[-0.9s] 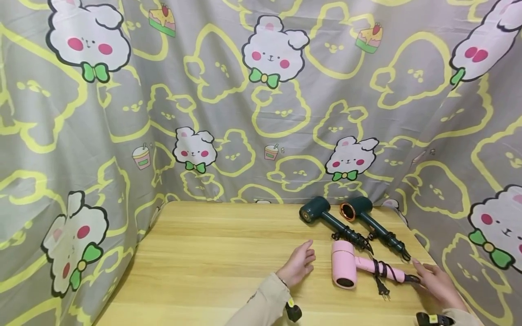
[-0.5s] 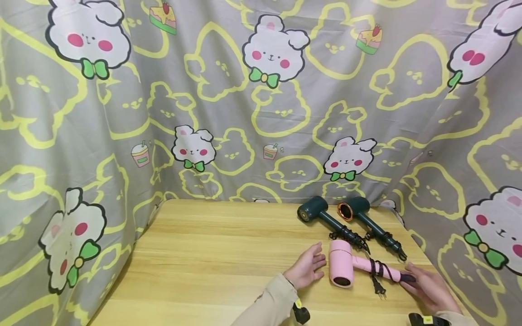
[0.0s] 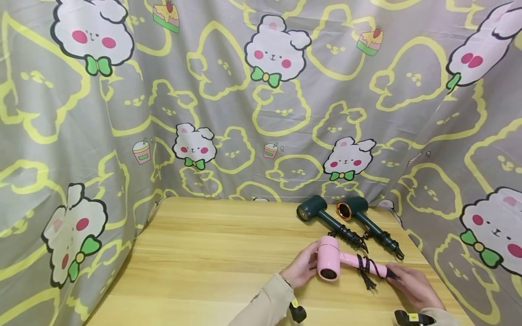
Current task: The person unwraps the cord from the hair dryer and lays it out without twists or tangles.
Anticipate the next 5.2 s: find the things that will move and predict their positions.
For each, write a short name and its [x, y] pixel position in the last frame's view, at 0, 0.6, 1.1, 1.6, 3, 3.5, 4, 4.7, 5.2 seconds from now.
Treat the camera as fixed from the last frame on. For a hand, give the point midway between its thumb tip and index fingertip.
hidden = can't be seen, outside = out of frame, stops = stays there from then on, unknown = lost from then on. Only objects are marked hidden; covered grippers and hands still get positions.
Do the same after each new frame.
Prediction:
pink hair dryer with black cord: [344, 259] [321, 242] [298, 225] [276, 217] [257, 219] [252, 223] [251, 225] [253, 224] [258, 231]
left hand: [325, 246] [302, 233] [276, 220] [254, 214] [241, 226] [244, 231] [247, 236] [246, 240] [253, 245]
right hand: [390, 266] [362, 253] [335, 231] [311, 220] [292, 219] [285, 222] [284, 223] [293, 217] [287, 222]

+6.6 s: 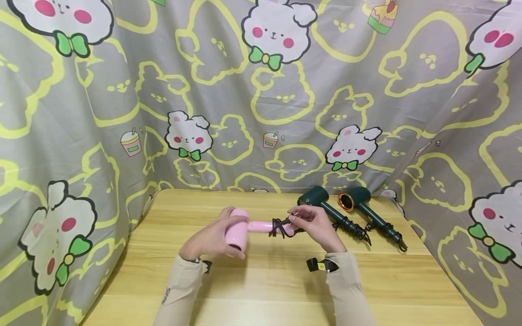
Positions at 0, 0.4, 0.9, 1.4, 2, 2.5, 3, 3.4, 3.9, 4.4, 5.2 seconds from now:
pink hair dryer with black cord: [253, 226] [246, 222] [241, 219] [240, 219] [246, 222] [248, 225] [248, 226] [248, 226] [246, 225] [245, 223] [241, 222]
left hand: [248, 242] [240, 236] [235, 234] [234, 233] [239, 236] [241, 238] [242, 239] [242, 239] [240, 237] [239, 237] [234, 234]
right hand: [289, 217] [285, 227] [283, 235] [281, 240] [288, 235] [299, 223] [303, 215] [303, 212] [301, 211] [294, 223] [286, 238]

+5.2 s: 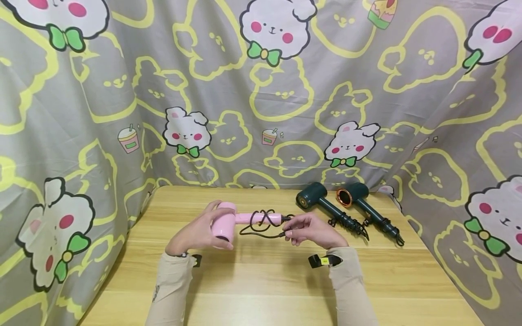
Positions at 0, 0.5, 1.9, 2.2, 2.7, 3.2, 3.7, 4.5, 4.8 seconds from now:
right hand: [285, 234] [284, 237] [301, 212] [303, 205] [302, 200] [296, 206] [288, 221] [288, 233] [291, 233]

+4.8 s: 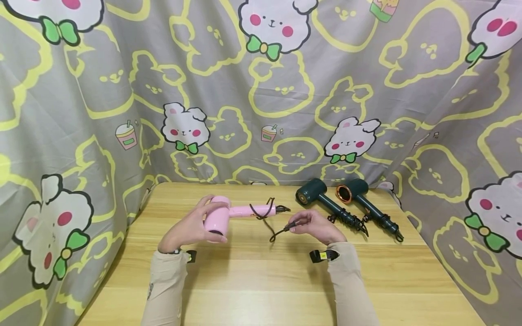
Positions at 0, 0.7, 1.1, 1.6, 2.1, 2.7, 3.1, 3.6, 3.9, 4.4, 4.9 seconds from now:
right hand: [290, 229] [294, 213] [299, 203] [296, 200] [291, 206] [282, 216] [279, 222] [279, 226] [279, 228] [284, 227] [287, 234]

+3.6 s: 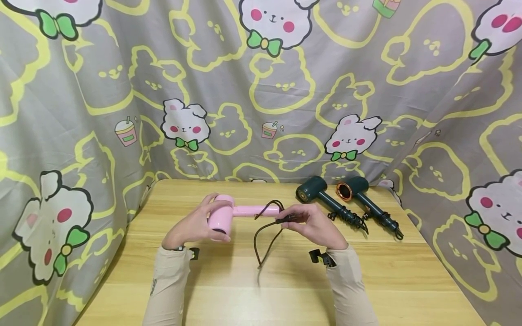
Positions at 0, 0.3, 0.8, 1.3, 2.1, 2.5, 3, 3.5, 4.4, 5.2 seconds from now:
pink hair dryer with black cord: [237, 212] [237, 211] [235, 209] [235, 209] [239, 212] [246, 216] [248, 218] [242, 213] [238, 207] [250, 217]
left hand: [231, 224] [230, 223] [228, 222] [228, 222] [233, 225] [239, 230] [241, 230] [235, 226] [230, 220] [242, 231]
right hand: [280, 224] [280, 226] [285, 225] [287, 232] [295, 211] [299, 200] [289, 199] [276, 222] [277, 229] [287, 207]

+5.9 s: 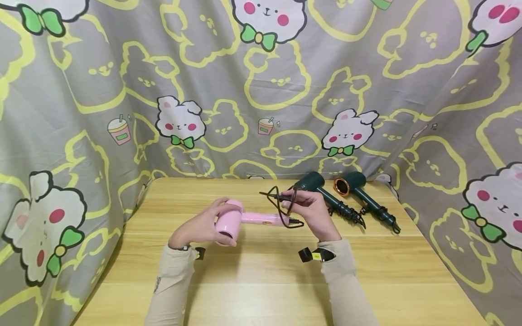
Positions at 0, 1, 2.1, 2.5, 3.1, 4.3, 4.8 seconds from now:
pink hair dryer with black cord: [246, 218] [220, 201] [200, 209] [199, 208] [202, 203] stops
left hand: [239, 229] [212, 214] [192, 219] [191, 217] [192, 213] [221, 171] [266, 174]
right hand: [281, 200] [311, 237] [393, 242] [407, 266] [406, 276] [388, 222] [375, 208]

